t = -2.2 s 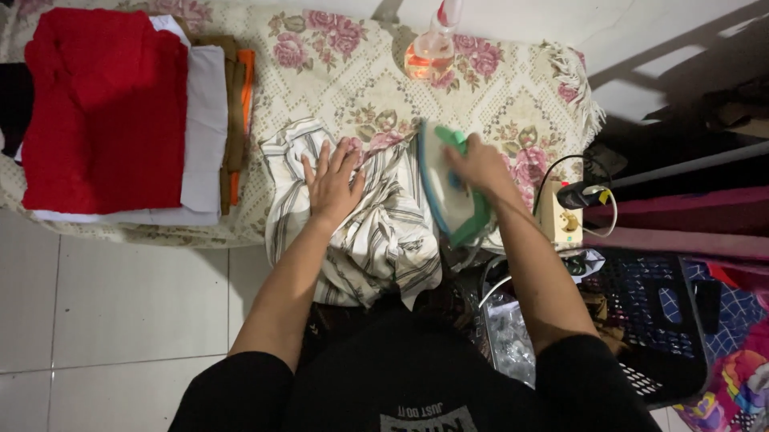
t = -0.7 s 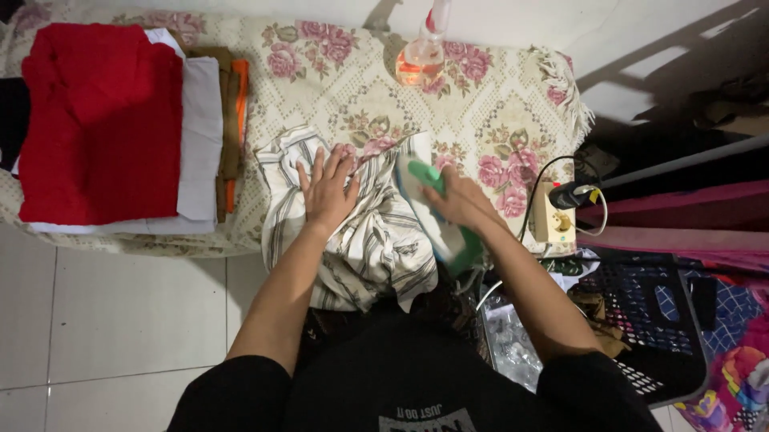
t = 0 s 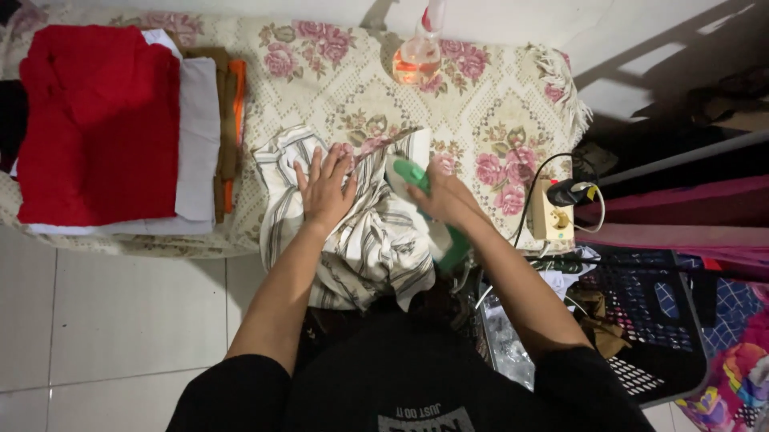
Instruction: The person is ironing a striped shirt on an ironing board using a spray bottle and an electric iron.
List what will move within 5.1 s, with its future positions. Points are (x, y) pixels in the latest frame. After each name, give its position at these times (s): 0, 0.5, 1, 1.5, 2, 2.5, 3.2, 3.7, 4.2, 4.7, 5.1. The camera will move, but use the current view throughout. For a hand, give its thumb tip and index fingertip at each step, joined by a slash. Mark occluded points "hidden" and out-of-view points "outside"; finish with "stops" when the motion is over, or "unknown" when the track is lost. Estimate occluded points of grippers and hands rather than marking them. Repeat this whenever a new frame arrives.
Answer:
green and white electric iron: (428, 211) (435, 208) (438, 210) (446, 193) (439, 193) (447, 180) (439, 210) (432, 211) (430, 208) (432, 213) (442, 199)
right hand: (399, 191)/(424, 182) (410, 184)/(435, 182) (416, 185)/(440, 184) (428, 164)/(453, 166) (422, 163)/(448, 163) (426, 152)/(454, 153) (416, 185)/(441, 185) (408, 190)/(430, 185) (402, 186)/(426, 182) (408, 190)/(433, 186) (419, 178)/(446, 177)

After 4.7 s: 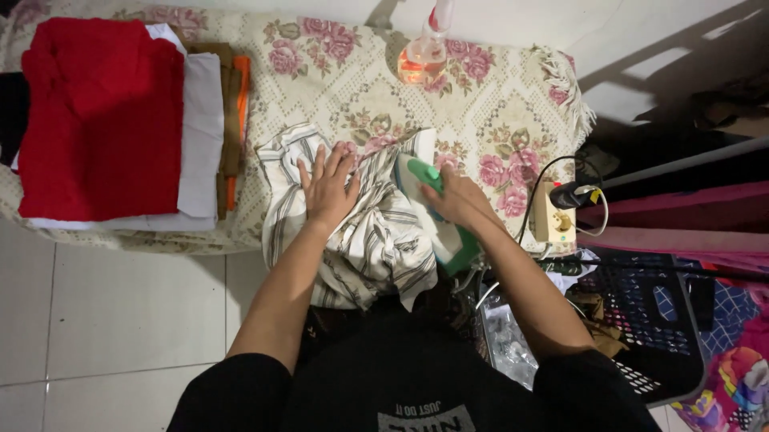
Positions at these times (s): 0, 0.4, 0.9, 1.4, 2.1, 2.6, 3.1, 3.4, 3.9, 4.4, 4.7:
green and white electric iron: (436, 212) (446, 199) (446, 190) (454, 178) (530, 79) (525, 115) stops
white striped shirt: (353, 226) (353, 224) (355, 225) (350, 213) (354, 224) (357, 224) (348, 227) (252, 274) (359, 209) (367, 208) (366, 212)
left hand: (357, 176)/(352, 157) (356, 177)/(353, 157) (357, 176)/(353, 156) (434, 285)/(444, 258) (317, 212)/(302, 193) (324, 247)/(313, 225) (295, 250)/(288, 220) (67, 201)/(71, 191) (335, 122)/(322, 112) (365, 115)/(344, 70) (409, 220)/(415, 197)
right hand: (412, 189)/(437, 186) (423, 177)/(450, 177) (427, 160)/(453, 161) (436, 148)/(463, 148) (529, 93)/(564, 78) (497, 148)/(541, 136) (396, 237)/(398, 218) (440, 305)/(427, 296) (433, 198)/(440, 194) (432, 191)/(445, 194) (432, 201)/(457, 196)

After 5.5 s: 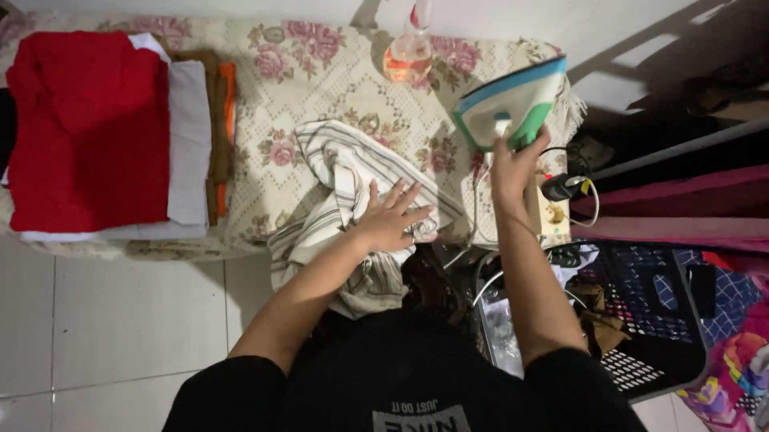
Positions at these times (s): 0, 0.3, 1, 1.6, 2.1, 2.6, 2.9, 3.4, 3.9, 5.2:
green and white electric iron: (511, 108) (495, 120) (439, 202) (419, 187) (406, 172) (392, 161) (391, 161) (428, 180) (437, 198) (384, 156)
left hand: (412, 238)/(430, 212) (413, 235)/(424, 208) (313, 136)/(287, 132) (316, 120)/(312, 116) (334, 123)/(311, 102) (312, 135)/(305, 123) (318, 127)/(304, 116) (311, 150)/(303, 145) (312, 145)/(307, 135) (307, 123)/(307, 132)
right hand: (490, 139)/(539, 123) (490, 127)/(507, 129) (430, 203)/(448, 185) (407, 188)/(420, 164) (386, 168)/(406, 154) (366, 158)/(383, 140) (364, 155)/(380, 135) (409, 177)/(425, 151) (420, 197)/(434, 171) (355, 150)/(371, 134)

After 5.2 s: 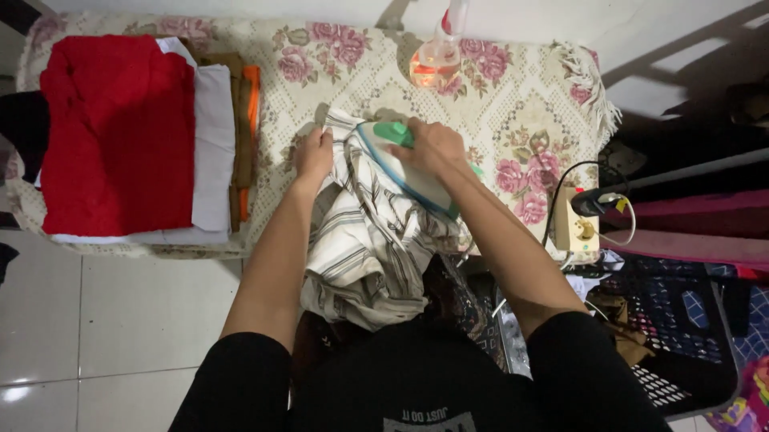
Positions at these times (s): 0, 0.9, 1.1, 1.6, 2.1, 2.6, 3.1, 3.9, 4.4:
green and white electric iron: (408, 166) (456, 196) (473, 202) (489, 190) (452, 191) (451, 178) (444, 165) (447, 182) (441, 166)
white striped shirt: (370, 228) (365, 216) (366, 218) (390, 230) (392, 238) stops
left hand: (331, 129)/(330, 137) (433, 242)/(443, 223) (430, 239)/(437, 224) (465, 289)/(470, 285) (384, 157)/(373, 148) (383, 151)/(378, 148) stops
right hand: (380, 159)/(396, 142) (437, 184)/(459, 168) (456, 187)/(479, 171) (474, 180)/(497, 161) (438, 178)/(456, 161) (432, 167)/(454, 154) (427, 155)/(447, 141) (427, 171)/(447, 149) (423, 158)/(443, 142)

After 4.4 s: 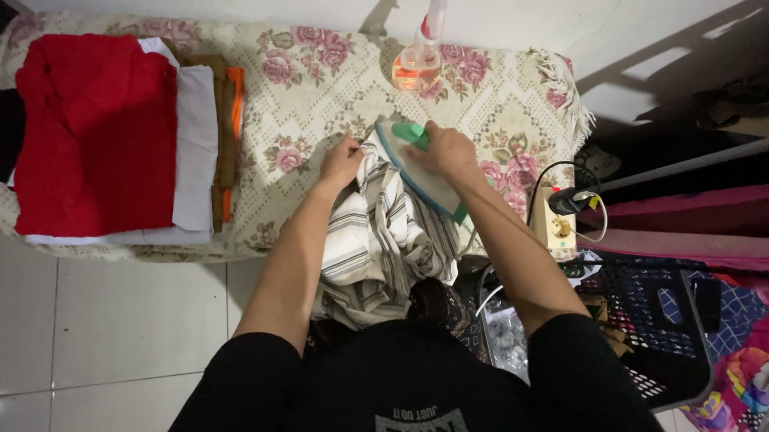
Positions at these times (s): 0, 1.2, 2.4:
green and white electric iron: (422, 164) (420, 159) (455, 177)
right hand: (404, 156)/(424, 141) (399, 147)/(422, 132) (444, 165)/(464, 149)

